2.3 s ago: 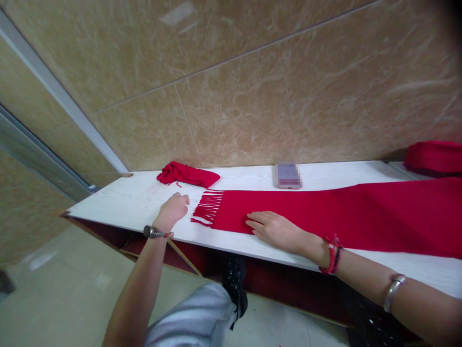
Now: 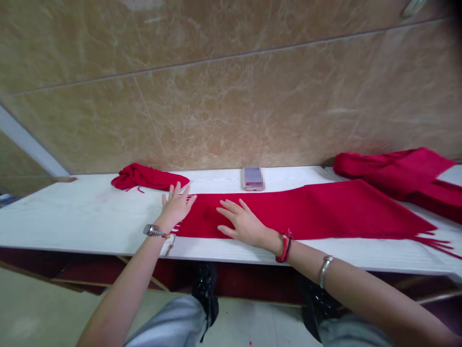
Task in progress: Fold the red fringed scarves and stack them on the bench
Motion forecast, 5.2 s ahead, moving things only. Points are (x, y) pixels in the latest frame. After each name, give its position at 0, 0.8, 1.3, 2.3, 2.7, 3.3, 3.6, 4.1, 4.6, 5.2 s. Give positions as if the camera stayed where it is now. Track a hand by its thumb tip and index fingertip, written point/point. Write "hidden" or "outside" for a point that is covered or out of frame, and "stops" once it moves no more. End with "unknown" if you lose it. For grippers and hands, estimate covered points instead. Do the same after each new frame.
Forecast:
red fringed scarf: (282, 214) (282, 214) (282, 214) (282, 214) (276, 214) (265, 209) (262, 207) (311, 186) (384, 198) (385, 201)
left hand: (195, 197)/(189, 188) (223, 208)/(220, 196) (243, 201)/(238, 189) (253, 202)/(249, 191) (250, 200)/(249, 192) (247, 194)/(246, 195) (251, 191)/(246, 192) (290, 145)/(286, 146) (366, 165)/(359, 163) (334, 178)/(328, 176)
right hand: (220, 226)/(217, 208) (286, 205)/(284, 195) (313, 192)/(308, 180) (297, 224)/(286, 208) (277, 233)/(271, 232) (257, 231)/(256, 232) (259, 228)/(258, 230) (327, 192)/(304, 183) (447, 205)/(418, 191) (452, 209)/(411, 196)

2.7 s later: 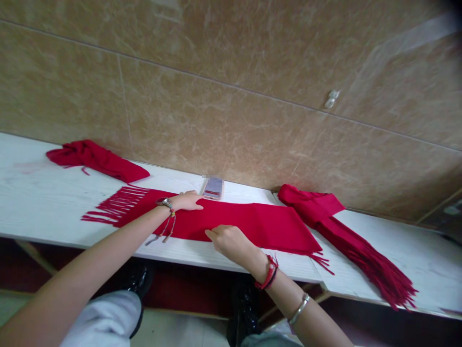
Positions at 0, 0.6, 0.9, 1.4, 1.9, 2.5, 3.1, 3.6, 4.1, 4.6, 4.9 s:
red fringed scarf: (209, 218) (204, 213) (202, 210) (233, 197) (292, 222) (290, 223) (288, 225) (287, 223) (280, 234) (275, 237) (249, 233)
left hand: (203, 207)/(206, 200) (203, 201)/(202, 202) (206, 198)/(202, 199) (243, 167)/(242, 167) (295, 197)/(292, 195) (272, 202)/(271, 200) (272, 203)/(272, 194) (278, 242)/(283, 232) (282, 220)/(279, 210) (282, 224)/(273, 210) (256, 219)/(250, 206)
right hand: (215, 239)/(210, 238) (198, 235)/(197, 237) (200, 232)/(199, 234) (251, 207)/(240, 197) (327, 233)/(316, 222) (327, 236)/(311, 224) (325, 247)/(305, 225) (313, 247)/(297, 234) (283, 215)/(281, 207) (283, 220)/(277, 217) (258, 219)/(253, 218)

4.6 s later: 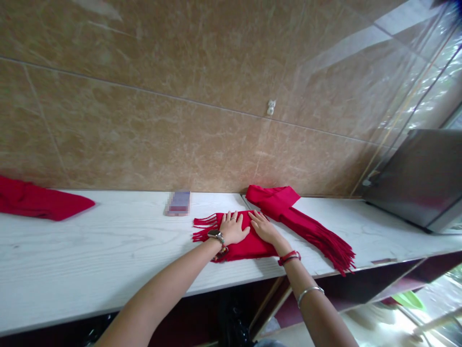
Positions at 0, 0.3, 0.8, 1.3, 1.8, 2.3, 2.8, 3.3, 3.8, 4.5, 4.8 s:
red fringed scarf: (245, 242) (219, 245) (204, 242) (204, 242) (208, 240) (206, 241) (206, 240) (191, 242) (149, 249) (138, 249) (96, 255)
left hand: (250, 227)/(241, 214) (224, 229)/(218, 216) (192, 236)/(189, 220) (195, 239)/(191, 223) (200, 231)/(196, 215) (201, 237)/(197, 221) (177, 236)/(180, 223) (163, 232)/(163, 228) unknown
right hand: (252, 222)/(246, 219) (227, 228)/(224, 227) (209, 218)/(210, 206) (216, 226)/(214, 221) (214, 214)/(215, 202) (217, 228)/(216, 219) (216, 214)/(220, 202) (176, 238)/(185, 222) (142, 235)/(150, 223) (155, 235)/(167, 221) (120, 238)/(140, 220)

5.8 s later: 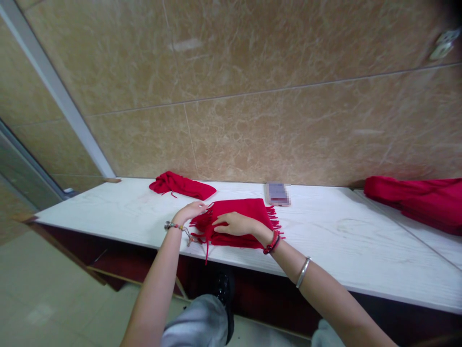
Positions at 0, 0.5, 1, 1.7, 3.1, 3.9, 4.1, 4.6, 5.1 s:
red fringed scarf: (235, 221) (235, 223) (251, 218) (275, 222) (277, 225) (281, 223) stops
left hand: (210, 209)/(208, 212) (215, 205)/(217, 203) unknown
right hand: (214, 230)/(210, 231) (223, 216)/(217, 220) (276, 202)/(269, 198) (353, 238)/(329, 224) (340, 214)/(332, 213) (317, 215)/(312, 209) (352, 214)/(350, 206) (309, 232)/(300, 222) (358, 244)/(346, 244)

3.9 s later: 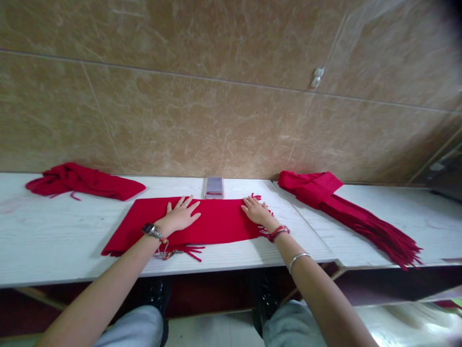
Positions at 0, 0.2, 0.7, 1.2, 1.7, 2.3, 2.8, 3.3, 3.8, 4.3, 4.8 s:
red fringed scarf: (202, 223) (202, 223) (202, 223) (201, 222) (189, 219) stops
left hand: (200, 213)/(199, 202) (197, 211)/(196, 199) (191, 210)/(189, 198) (210, 211)/(209, 197) (229, 226)/(230, 212) (231, 234)/(225, 212) (203, 246)/(214, 230) (212, 236)/(218, 237) (213, 239)/(218, 242) (221, 244)/(224, 243) (223, 249)/(227, 237)
right hand: (243, 208)/(241, 203) (267, 204)/(267, 198) (234, 225)/(229, 216) (264, 230)/(257, 232) (296, 222)/(291, 225) (251, 212)/(246, 204) (236, 240)/(226, 232) (242, 235)/(236, 236) (247, 237)/(245, 241) (253, 235)/(250, 241) (237, 228)/(223, 230)

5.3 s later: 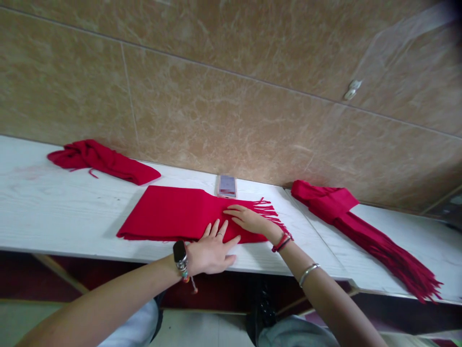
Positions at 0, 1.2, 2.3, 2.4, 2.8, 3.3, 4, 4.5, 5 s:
red fringed scarf: (204, 214) (224, 221) (201, 221) (200, 222) (188, 220) stops
left hand: (235, 257)/(239, 238) (166, 201)/(168, 198) unknown

